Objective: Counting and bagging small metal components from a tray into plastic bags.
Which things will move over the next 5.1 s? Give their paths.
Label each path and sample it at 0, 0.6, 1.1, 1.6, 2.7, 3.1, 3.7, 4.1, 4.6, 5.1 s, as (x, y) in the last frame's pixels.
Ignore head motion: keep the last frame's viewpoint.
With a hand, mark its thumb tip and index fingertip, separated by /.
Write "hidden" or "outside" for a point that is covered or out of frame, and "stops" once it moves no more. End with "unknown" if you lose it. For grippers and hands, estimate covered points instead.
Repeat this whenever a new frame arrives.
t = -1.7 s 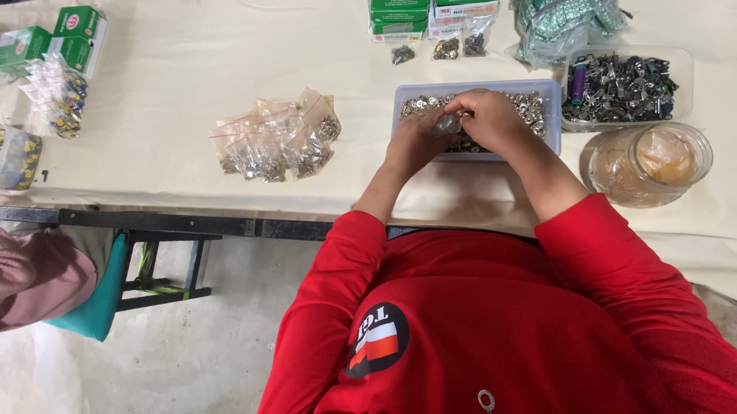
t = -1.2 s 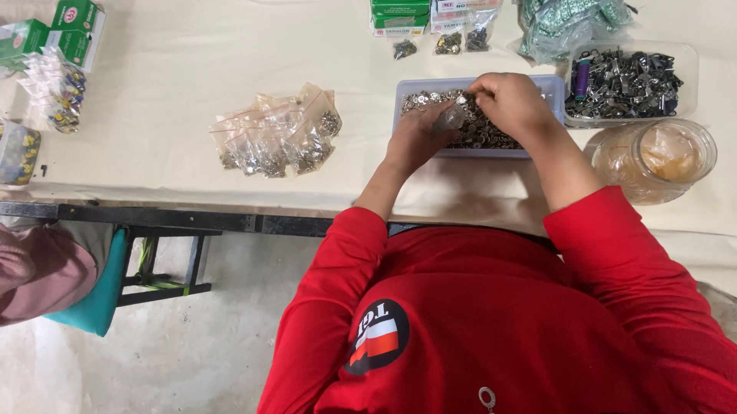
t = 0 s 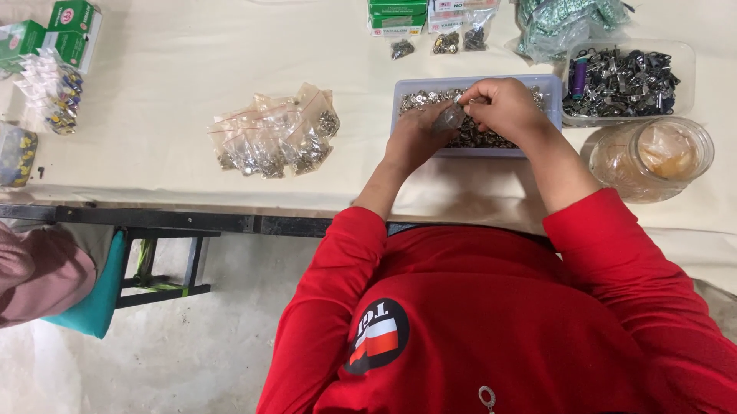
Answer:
right hand: (469, 109)/(461, 103) (463, 109)/(453, 106) (485, 91)/(469, 89) (494, 117)/(487, 109) (463, 107)/(458, 99) (461, 105)/(456, 95) (491, 129)/(494, 117) (488, 119)/(483, 115) (461, 118)/(456, 109) (461, 100)/(455, 97)

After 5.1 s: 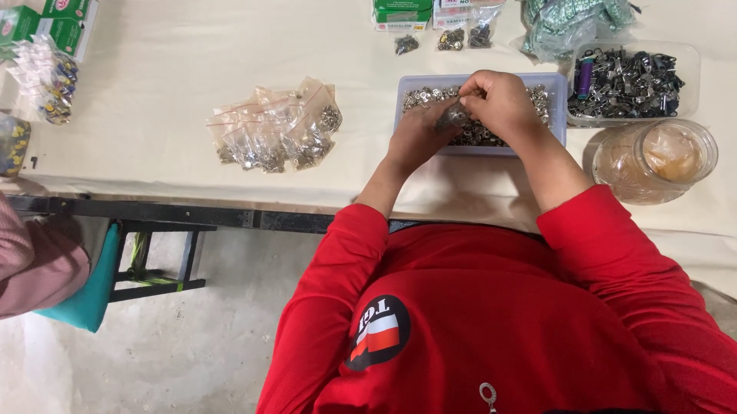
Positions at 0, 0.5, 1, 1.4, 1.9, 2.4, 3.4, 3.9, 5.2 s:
left hand: (457, 128)/(463, 101) (457, 118)/(449, 85) (457, 131)/(455, 96) (457, 130)/(456, 98) (455, 129)/(458, 96) (459, 127)/(457, 93) (455, 130)/(457, 98) (457, 130)/(457, 96) (461, 121)/(469, 116)
right hand: (467, 98)/(462, 96) (487, 125)/(486, 119) (484, 105)/(482, 98) (468, 107)/(464, 100) (469, 104)/(461, 98) (494, 123)/(490, 116) (469, 111)/(455, 101) (476, 104)/(457, 99) (469, 117)/(471, 115)

